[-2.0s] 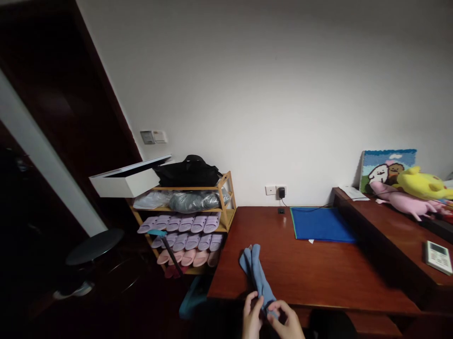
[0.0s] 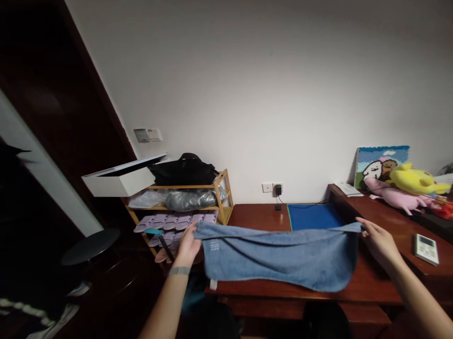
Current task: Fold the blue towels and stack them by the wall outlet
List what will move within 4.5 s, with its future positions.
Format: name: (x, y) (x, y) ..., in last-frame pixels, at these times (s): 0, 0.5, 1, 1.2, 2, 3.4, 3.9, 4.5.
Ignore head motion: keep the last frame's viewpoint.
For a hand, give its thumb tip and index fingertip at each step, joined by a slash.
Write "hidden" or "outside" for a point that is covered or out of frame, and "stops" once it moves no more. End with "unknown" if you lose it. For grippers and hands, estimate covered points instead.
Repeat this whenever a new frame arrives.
light blue towel: (273, 263) (280, 253) (276, 266) (274, 266) (284, 262) (280, 265) (280, 265) (278, 268)

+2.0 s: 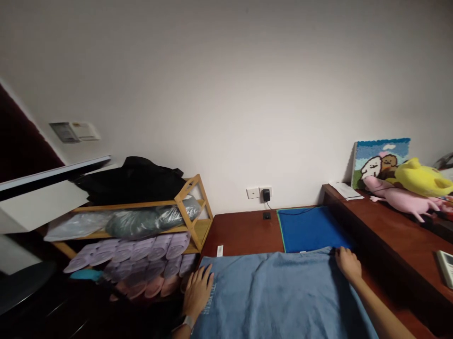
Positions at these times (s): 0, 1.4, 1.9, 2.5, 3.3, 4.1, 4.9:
light blue towel: (277, 296) (273, 301) (272, 300) (271, 307) (272, 303) (270, 297) (274, 299)
right hand: (335, 251)/(335, 252) (312, 270)/(309, 258) (320, 270)/(320, 257) (303, 265)/(302, 252) (331, 275)/(329, 261) (299, 272)/(297, 259) (323, 268)/(325, 255)

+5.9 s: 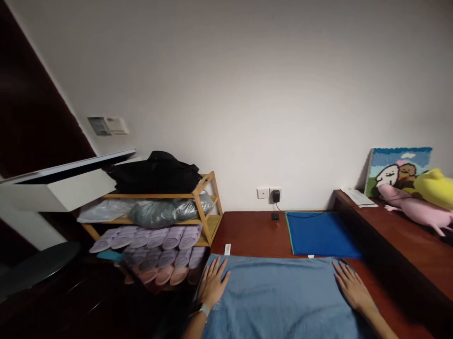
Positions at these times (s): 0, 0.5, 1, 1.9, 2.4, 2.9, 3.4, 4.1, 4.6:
light blue towel: (282, 298) (279, 297) (278, 296) (283, 307) (281, 304) (278, 305) (281, 300) (283, 295) (279, 291)
left hand: (227, 272)/(226, 259) (221, 268)/(220, 257) (222, 266)/(218, 253) (239, 277)/(239, 262) (233, 301)/(234, 282) (217, 315)/(219, 293) (197, 305)/(201, 294) (212, 254)/(213, 255) (213, 254)/(214, 250)
right hand: (335, 276)/(333, 263) (328, 271)/(327, 259) (330, 270)/(333, 258) (343, 282)/(340, 268) (308, 286)/(306, 270) (324, 318)/(323, 296) (343, 275)/(339, 265) (343, 254)/(344, 258) (340, 254)/(341, 258)

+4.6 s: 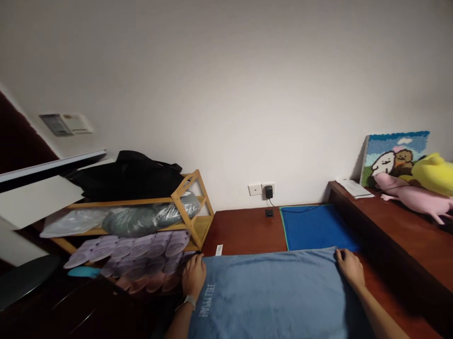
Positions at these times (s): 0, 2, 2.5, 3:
light blue towel: (275, 296) (239, 319) (230, 303) (212, 322)
left hand: (202, 261)/(204, 255) outside unknown
right hand: (337, 251)/(338, 254) (232, 237)/(229, 236) (202, 268)/(198, 267) (227, 244)/(227, 241)

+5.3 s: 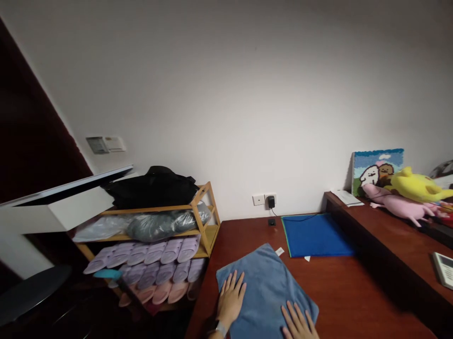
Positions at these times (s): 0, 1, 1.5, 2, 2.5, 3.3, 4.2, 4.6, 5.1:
light blue towel: (265, 292) (277, 300) (276, 300) (272, 300) (271, 297) (271, 305) (266, 308) (253, 304) (254, 299)
left hand: (244, 286)/(243, 274) (266, 287)/(264, 273) (276, 275)/(273, 262) (247, 274)/(241, 262) (271, 271)/(268, 257) (261, 273)/(258, 260) (260, 303)/(257, 285) (268, 318)/(264, 294) (239, 320)/(236, 296)

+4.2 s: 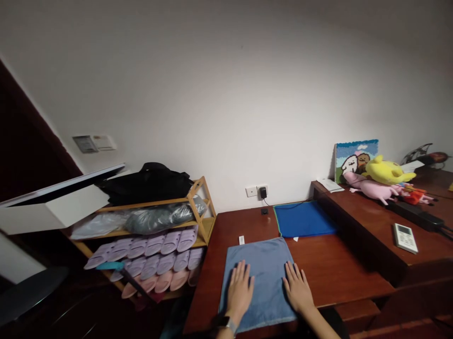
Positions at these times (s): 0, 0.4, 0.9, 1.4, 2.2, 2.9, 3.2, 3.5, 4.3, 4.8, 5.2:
light blue towel: (259, 281) (248, 278) (248, 275) (245, 277) (249, 273) stops
left hand: (254, 276)/(251, 263) (261, 288)/(257, 270) (236, 292)/(233, 274) (271, 291)/(272, 273) (221, 305)/(216, 288) (256, 300)/(255, 281) (218, 315)/(212, 296) (223, 304)/(218, 288) (219, 295)/(212, 282) (265, 266)/(263, 253) (222, 272)/(217, 262)
right hand: (283, 275)/(285, 261) (272, 277)/(274, 263) (272, 274)/(274, 260) (274, 290)/(274, 273) (276, 289)/(276, 273) (276, 294)/(276, 277) (277, 293)/(276, 276) (271, 280)/(274, 266) (272, 278)/(274, 265) (270, 266)/(273, 254) (270, 266)/(272, 255)

